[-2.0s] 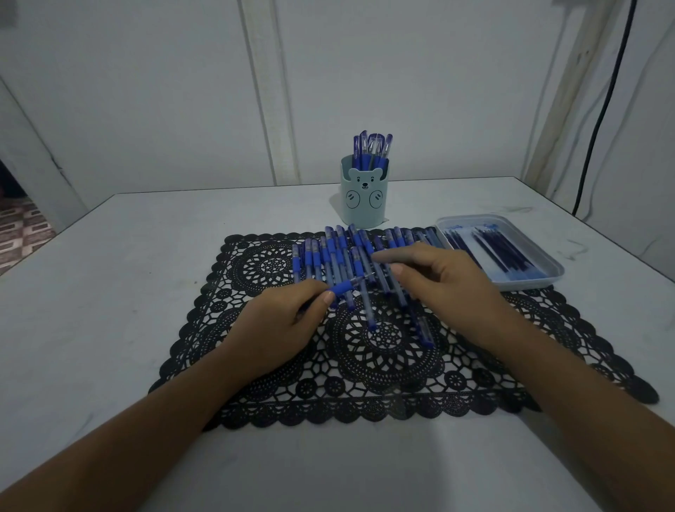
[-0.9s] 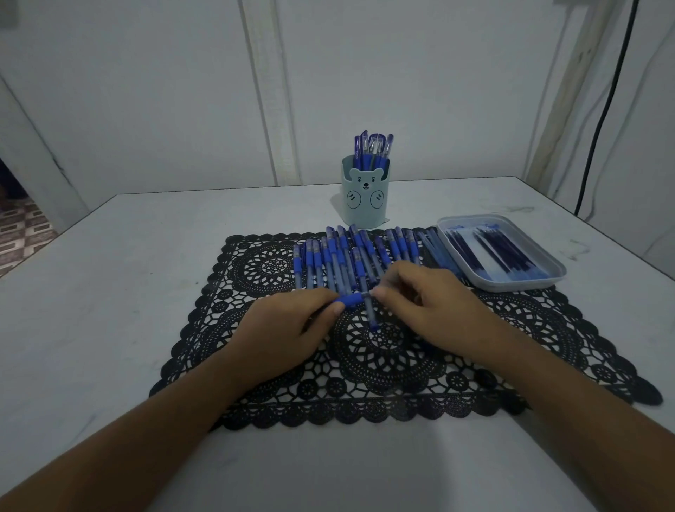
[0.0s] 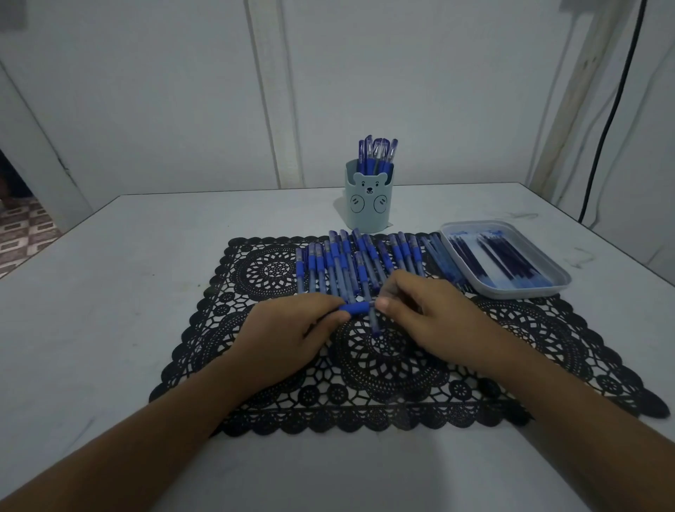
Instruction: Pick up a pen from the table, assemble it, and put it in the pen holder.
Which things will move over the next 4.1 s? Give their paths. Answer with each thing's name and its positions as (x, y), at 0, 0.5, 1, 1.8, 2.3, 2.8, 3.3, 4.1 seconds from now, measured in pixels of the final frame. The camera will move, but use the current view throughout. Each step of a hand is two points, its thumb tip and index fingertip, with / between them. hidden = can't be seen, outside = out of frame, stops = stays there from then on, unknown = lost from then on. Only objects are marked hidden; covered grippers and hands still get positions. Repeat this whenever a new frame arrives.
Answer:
blue gel pen: (344, 309) (338, 299) (339, 301) (342, 302) (347, 309) (338, 274) (357, 97) hidden
clear blue pen cap: hidden hidden (406, 281) (412, 278) (383, 299) (370, 264) (353, 58) hidden
small silver pen tip: (376, 305) (374, 290) (376, 293) (378, 293) hidden hidden hidden hidden
left hand: (347, 309)/(351, 304) (344, 300)/(346, 296) (345, 303)/(347, 299) (345, 302)/(348, 300) (343, 307)/(353, 311) (337, 281)/(337, 273) (358, 92)/(354, 96) (305, 261)/(291, 266)
right hand: (373, 298)/(380, 310) (392, 323)/(431, 319) (393, 278)/(371, 260) (395, 281)/(387, 280) (372, 306)/(355, 293) (382, 268)/(371, 260) (379, 292)/(375, 258) (377, 294)/(372, 258)

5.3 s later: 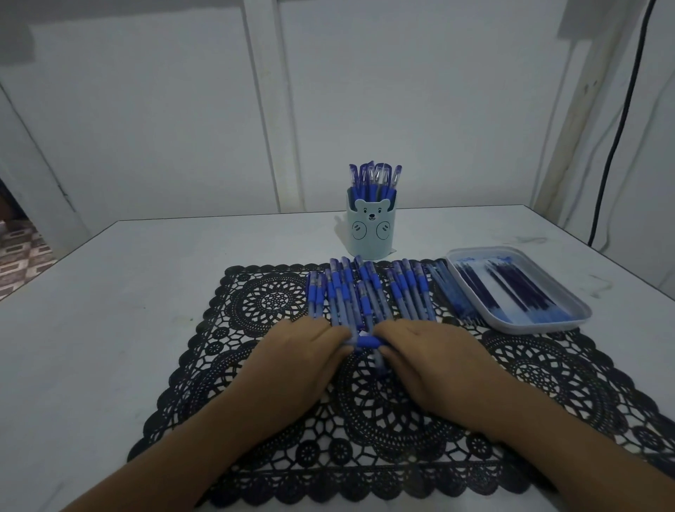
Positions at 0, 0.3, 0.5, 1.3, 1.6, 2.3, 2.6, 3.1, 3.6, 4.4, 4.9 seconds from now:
blue gel pen: (350, 341) (353, 349) (355, 351) (359, 340) (342, 325) (357, 348) (355, 342) (358, 348) (349, 337) (340, 327) (336, 323)
clear blue pen cap: hidden hidden hidden hidden (400, 339) (417, 362) stops
small silver pen tip: hidden hidden hidden hidden (387, 307) (394, 328) (399, 321) (400, 330) (406, 310) (407, 313) hidden
pale used ink refill: hidden hidden hidden hidden hidden hidden hidden hidden (390, 315) (386, 302) (442, 268)
left hand: (354, 340)/(349, 345) (356, 343)/(355, 343) (356, 346)/(355, 342) (350, 337)/(346, 328) (339, 325)/(344, 303) (353, 339)/(364, 331) (349, 337)/(358, 323) (355, 341)/(363, 333) (347, 330)/(354, 323) (340, 324)/(346, 312) (335, 320)/(343, 311)
right hand: (376, 346)/(377, 348) (374, 352)/(374, 354) (373, 353)/(376, 354) (385, 325)/(391, 330) (395, 337)/(382, 319) (387, 318)/(393, 337) (392, 322)/(390, 322) (393, 314)/(398, 341) (404, 305)/(402, 305) (401, 308)/(395, 308) (502, 255)/(498, 256)

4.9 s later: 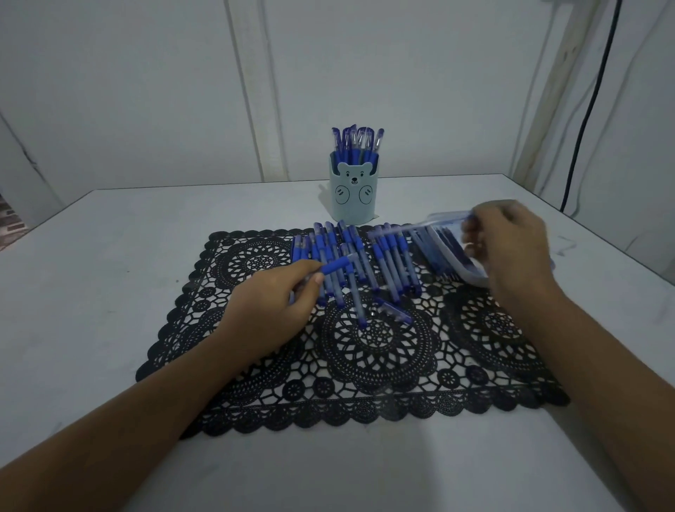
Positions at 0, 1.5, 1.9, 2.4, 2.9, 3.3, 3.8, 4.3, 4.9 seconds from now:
dark blue ink refill: hidden hidden hidden hidden (468, 222) (424, 209) (425, 219) (379, 243) (354, 249)
right hand: (475, 211)/(471, 212) (472, 250)/(481, 263) (469, 253)/(483, 260) (477, 255)/(485, 260) (488, 236)/(492, 239) (404, 229)/(393, 224) (398, 231)/(389, 228) (368, 261)/(351, 243) (362, 282)/(367, 281)

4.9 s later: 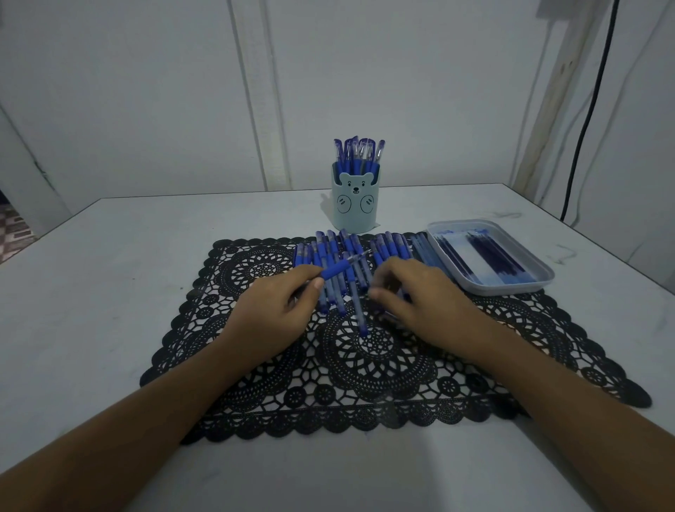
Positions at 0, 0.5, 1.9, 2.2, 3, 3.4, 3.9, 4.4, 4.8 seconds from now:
blue gel pen: (319, 277) (324, 280) (336, 293) (336, 289) (330, 284) (333, 288) (338, 292) (338, 306) (344, 288)
clear blue pen cap: (396, 320) (396, 320) (396, 320) (396, 320) (408, 265) (405, 270) (397, 282) (383, 296) (390, 280)
small silver pen tip: (372, 292) (382, 257) (377, 286) (376, 279) (371, 272) (374, 277) (378, 285) hidden hidden
left hand: (319, 279)/(327, 275) (323, 283)/(332, 274) (334, 294)/(345, 287) (338, 290)/(344, 285) (331, 286)/(340, 282) (333, 289)/(343, 283) (338, 294)/(347, 289) (335, 305)/(348, 300) (344, 292)/(346, 271)
right hand: (363, 290)/(368, 290) (385, 253)/(381, 248) (372, 275)/(382, 297) (382, 264)/(397, 289) (389, 264)/(384, 268) (383, 267)/(379, 275) (383, 271)/(387, 292) (364, 301)/(355, 295) (368, 286)/(365, 284)

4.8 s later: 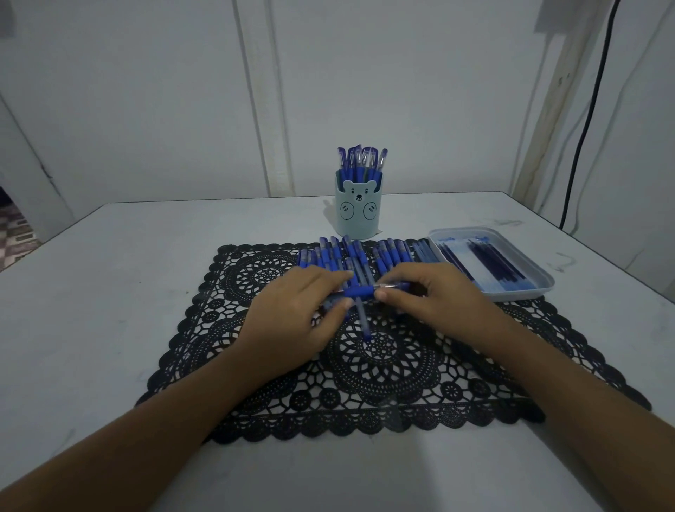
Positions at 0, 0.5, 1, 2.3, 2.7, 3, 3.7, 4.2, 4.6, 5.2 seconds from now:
blue gel pen: (348, 293) (318, 173) (351, 165) hidden hidden hidden hidden hidden hidden hidden
blue gel pen: (303, 261) (303, 261) (303, 261) (297, 283) (315, 263) (363, 279) (349, 277) (352, 280) (363, 285) (357, 289)
clear blue pen cap: (393, 286) (317, 134) (351, 139) hidden hidden hidden hidden hidden hidden hidden
clear blue pen cap: (304, 255) (304, 255) (304, 255) (300, 261) (337, 255) (348, 267) (376, 295) (396, 316) stops
small silver pen tip: hidden hidden hidden hidden hidden hidden (375, 274) (377, 278) (378, 285) (384, 287)
left hand: (348, 297)/(350, 277) (321, 163)/(319, 153) (352, 158)/(348, 168) (309, 288)/(298, 272) (300, 274)/(303, 260) (345, 290)/(351, 294) (334, 290)/(333, 290) (348, 288)/(341, 288) (353, 284)/(353, 297) (355, 289)/(354, 294)
right hand: (372, 291)/(369, 290) (372, 292)/(370, 258) (372, 296)/(370, 265) (370, 298)/(367, 268) (374, 281)/(372, 248) (375, 298)/(374, 293) (396, 266)/(395, 270) (391, 252)/(395, 286) (373, 277)/(383, 295) (380, 272)/(390, 303)

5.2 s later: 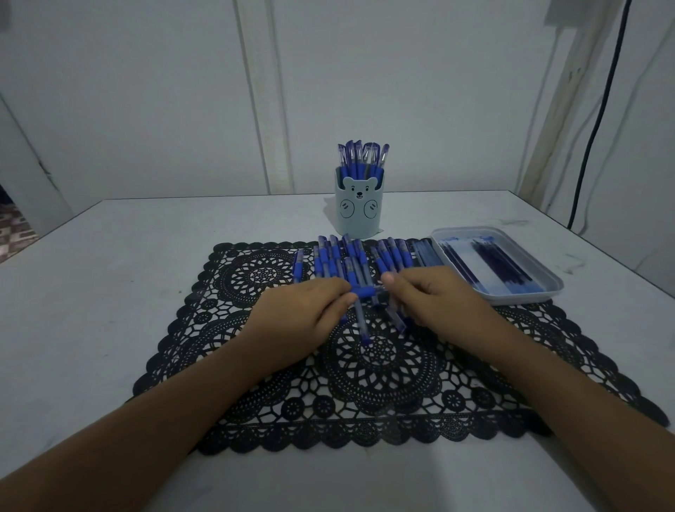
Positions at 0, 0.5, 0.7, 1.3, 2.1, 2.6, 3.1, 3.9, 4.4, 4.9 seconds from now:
blue gel pen: (348, 295) (348, 293) (344, 288) (331, 275) (322, 271) (324, 271) (325, 274) (334, 278) stops
small silver pen tip: (383, 288) (381, 286) (387, 275) (373, 314) hidden hidden hidden hidden hidden hidden
pale used ink refill: hidden hidden (375, 280) (366, 262) (449, 228) hidden hidden hidden hidden hidden
dark blue ink refill: hidden hidden hidden hidden hidden hidden hidden (438, 223) (431, 237) (428, 244)
left hand: (353, 291)/(352, 296) (351, 292)/(349, 296) (347, 288)/(345, 297) (332, 275)/(334, 280) (327, 269)/(326, 272) (326, 268)/(327, 273) (328, 270)/(328, 275) (336, 274)/(335, 284) (338, 277)/(341, 284) (338, 276)/(341, 280)
right hand: (379, 273)/(390, 305) (374, 279)/(369, 271) (391, 266)/(387, 265) (364, 320)/(355, 298) (487, 230)/(486, 229) (465, 239)/(468, 246) (477, 269)/(482, 278) (411, 241)/(399, 236) (402, 246)/(391, 245) (394, 259)/(381, 251)

